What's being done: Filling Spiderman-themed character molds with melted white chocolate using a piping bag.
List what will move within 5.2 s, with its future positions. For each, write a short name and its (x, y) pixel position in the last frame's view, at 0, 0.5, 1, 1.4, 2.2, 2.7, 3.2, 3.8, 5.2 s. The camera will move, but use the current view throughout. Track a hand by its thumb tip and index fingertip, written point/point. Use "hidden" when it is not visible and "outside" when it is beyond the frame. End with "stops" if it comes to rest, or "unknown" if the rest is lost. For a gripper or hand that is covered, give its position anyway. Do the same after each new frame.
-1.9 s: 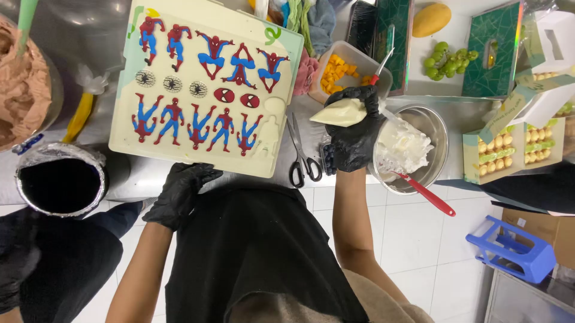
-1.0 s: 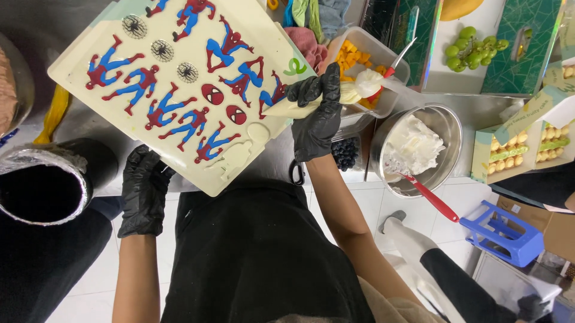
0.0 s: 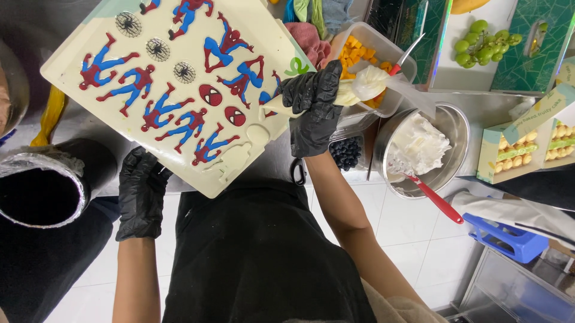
piping bag of white chocolate: (327, 95) (330, 88) (331, 92) (332, 96) (329, 107) (332, 107) (332, 108) (340, 103) (338, 94)
right hand: (336, 72)/(312, 101) (338, 64)/(312, 95) (340, 70)/(314, 99) (342, 74)/(316, 105) (334, 84)/(313, 115) (337, 83)/(315, 114) (337, 85)/(313, 116) (349, 81)/(322, 110) (344, 69)/(319, 99)

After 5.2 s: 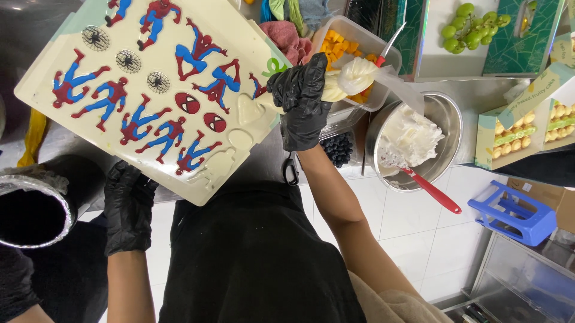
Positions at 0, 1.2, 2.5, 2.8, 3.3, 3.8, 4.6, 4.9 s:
cream board with Spiderman figures: (164, 85) (148, 87) (148, 87) (148, 87) (148, 87) (148, 87) (175, 77) (173, 79)
piping bag of white chocolate: (316, 90) (323, 82) (337, 87) (353, 130) (353, 156) (339, 119) (320, 68) (315, 75)
left hand: (133, 165)/(133, 156) (247, 153)/(235, 117) (305, 136)/(308, 100) (324, 181)/(340, 162) (338, 210)/(348, 200) (234, 166)/(222, 148) (133, 179)/(136, 164) (136, 176)/(142, 163)
right hand: (318, 64)/(298, 96) (361, 45)/(356, 68) (360, 55)/(348, 45) (309, 119)/(307, 99) (299, 161)/(293, 143) (361, 81)/(360, 101) (323, 45)/(304, 64) (317, 49)/(297, 77)

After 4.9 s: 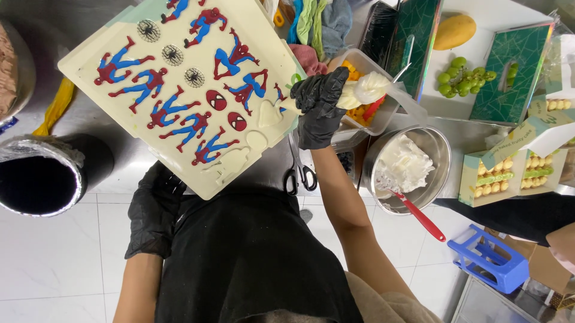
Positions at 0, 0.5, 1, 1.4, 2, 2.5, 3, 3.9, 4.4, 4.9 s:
piping bag of white chocolate: (334, 97) (328, 96) (335, 84) (334, 84) (340, 83) (337, 90) (340, 95) (341, 101) (348, 105) (356, 107)
left hand: (145, 166)/(151, 154) (145, 168)/(155, 158) (148, 175)/(161, 166) stops
right hand: (341, 75)/(317, 96) (335, 75)/(313, 97) (336, 66)/(319, 72) (330, 65)/(312, 70) (337, 63)/(316, 71) (340, 72)/(316, 89) (347, 73)/(323, 95) (343, 81)/(323, 102) (355, 84)/(332, 107) (362, 85)/(340, 107)

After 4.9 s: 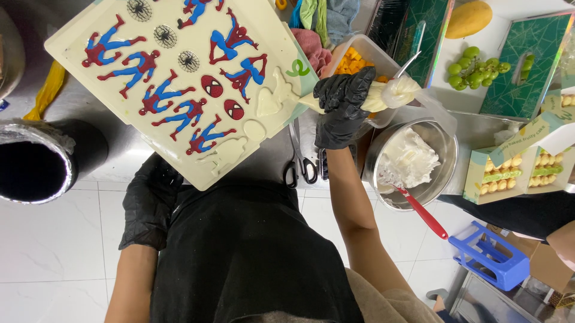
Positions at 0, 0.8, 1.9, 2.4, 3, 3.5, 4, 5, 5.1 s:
cream board with Spiderman figures: hidden (198, 69) (197, 65) (217, 72) (233, 76) (236, 80) (233, 82) (229, 81) (228, 81)
piping bag of white chocolate: (359, 99) (365, 97) (380, 103) (374, 100) (294, 47) (273, 36) (266, 40) (277, 44) (277, 48)
right hand: (366, 76)/(343, 98) (404, 72)/(388, 99) (410, 73)/(408, 103) (401, 71)/(399, 96) (320, 7)/(305, 46) (261, 19)/outside (251, 26)/(238, 3) (261, 28)/(249, 10) (261, 33)/(249, 13)

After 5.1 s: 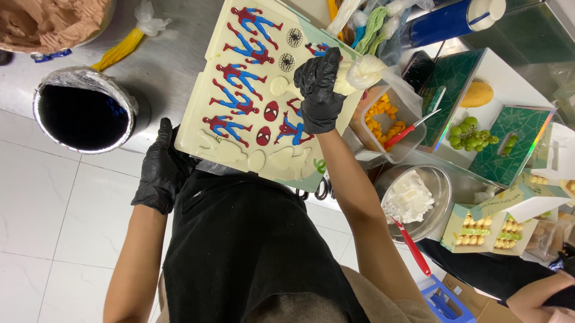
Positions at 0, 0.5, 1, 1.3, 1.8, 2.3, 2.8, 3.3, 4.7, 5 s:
cream board with Spiderman figures: (278, 93) (278, 94) (278, 95) (279, 93) (282, 85) (277, 67) (275, 79) (263, 80) stops
piping bag of white chocolate: (335, 80) (342, 80) (343, 76) (349, 76) (418, 115) (393, 118) (383, 108) (366, 93) (359, 100) (357, 91)
left hand: (163, 121)/(196, 121) (161, 122)/(195, 123) (180, 149)/(194, 140) (223, 170)/(229, 158) (216, 146)/(220, 145) (230, 151)/(235, 136) (221, 155)/(225, 140) (184, 139)/(188, 136) stops
right hand: (325, 64)/(322, 46) (349, 58)/(329, 80) (361, 49)/(342, 71) (387, 50)/(370, 73) (452, 104)/(444, 119) (428, 110)/(422, 123) (423, 90)/(401, 112) (370, 77)/(354, 84) (357, 91)/(344, 88) (352, 79)/(354, 58)

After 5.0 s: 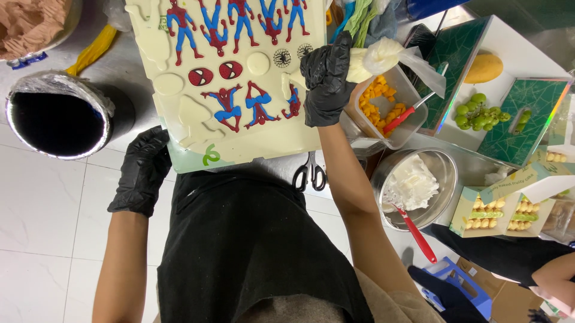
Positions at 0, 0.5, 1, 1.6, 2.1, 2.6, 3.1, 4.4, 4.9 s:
piping bag of white chocolate: (345, 68) (349, 85) (347, 78) (352, 94) (347, 93) (347, 93) (347, 101) (353, 91) (342, 105)
right hand: (339, 55)/(338, 30) (349, 67)/(327, 92) (341, 69)/(340, 44) (349, 76)/(331, 100) (339, 78)/(330, 71) (339, 81)/(334, 70) (337, 86)/(324, 90) (350, 77)/(331, 91) (337, 90)/(323, 109)

